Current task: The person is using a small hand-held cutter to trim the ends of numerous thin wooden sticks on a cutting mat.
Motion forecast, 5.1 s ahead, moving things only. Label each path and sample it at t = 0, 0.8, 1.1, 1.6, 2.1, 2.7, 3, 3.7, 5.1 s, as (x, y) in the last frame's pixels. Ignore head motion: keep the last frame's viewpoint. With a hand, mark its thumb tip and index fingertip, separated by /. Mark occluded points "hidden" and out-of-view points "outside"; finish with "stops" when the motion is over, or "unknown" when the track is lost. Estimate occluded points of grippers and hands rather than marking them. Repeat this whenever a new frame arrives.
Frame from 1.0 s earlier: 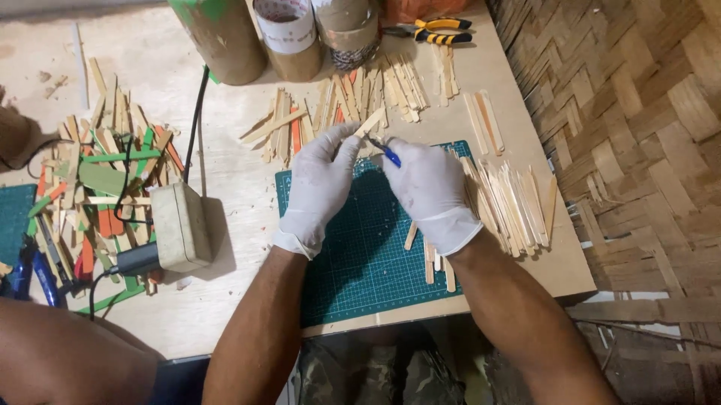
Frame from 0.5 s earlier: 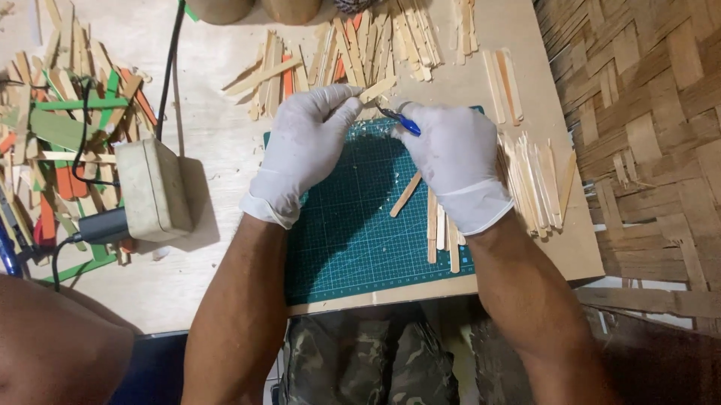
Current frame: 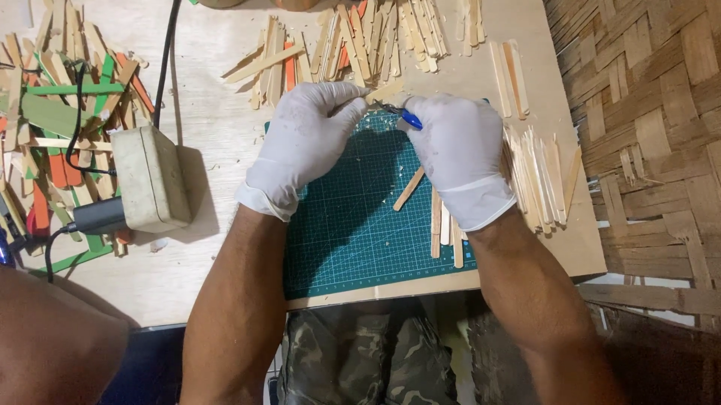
blue-handled flush cutter: (406, 116) (407, 120) (407, 119) (409, 114) (464, 72) (513, 60) (533, 62) (510, 72) (457, 85)
flat pale wooden stick: (372, 97) (372, 103) (375, 100) (377, 90) (396, 74) (408, 75) (433, 78) (420, 85) (350, 72)
left hand: (357, 107)/(371, 103) (363, 107)/(364, 128) (360, 111)/(369, 116) (359, 101)/(369, 99) (372, 91)/(370, 92) (385, 105)/(382, 66) (385, 99)/(390, 74) (385, 106)/(397, 76) (350, 59)/(350, 77)
right hand: (402, 116)/(410, 115) (401, 120)/(415, 124) (404, 110)/(418, 113) (390, 117)/(412, 64) (420, 83)/(421, 86) (452, 59)/(462, 68) (460, 66)/(470, 67) (436, 81)/(444, 72) (395, 100)/(403, 104)

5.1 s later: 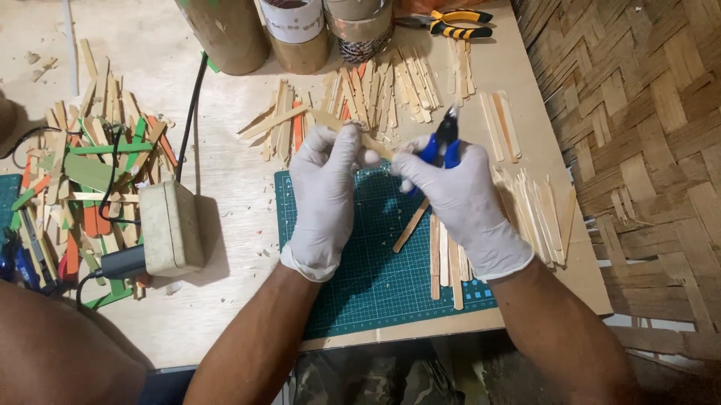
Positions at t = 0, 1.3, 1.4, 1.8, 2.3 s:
blue-handled flush cutter: (444, 141) (455, 136) (454, 136) (456, 130) (467, 125)
flat pale wooden stick: (353, 134) (398, 162) (398, 162) (397, 156) (405, 156)
left hand: (353, 124)/(353, 138) (381, 168)/(393, 165) (382, 165)/(393, 163) (382, 164)/(387, 158) (379, 157)/(392, 153)
right hand: (392, 155)/(399, 157) (416, 157)/(423, 152) (411, 157)/(420, 152) (407, 153)/(417, 150) (416, 147)/(428, 145)

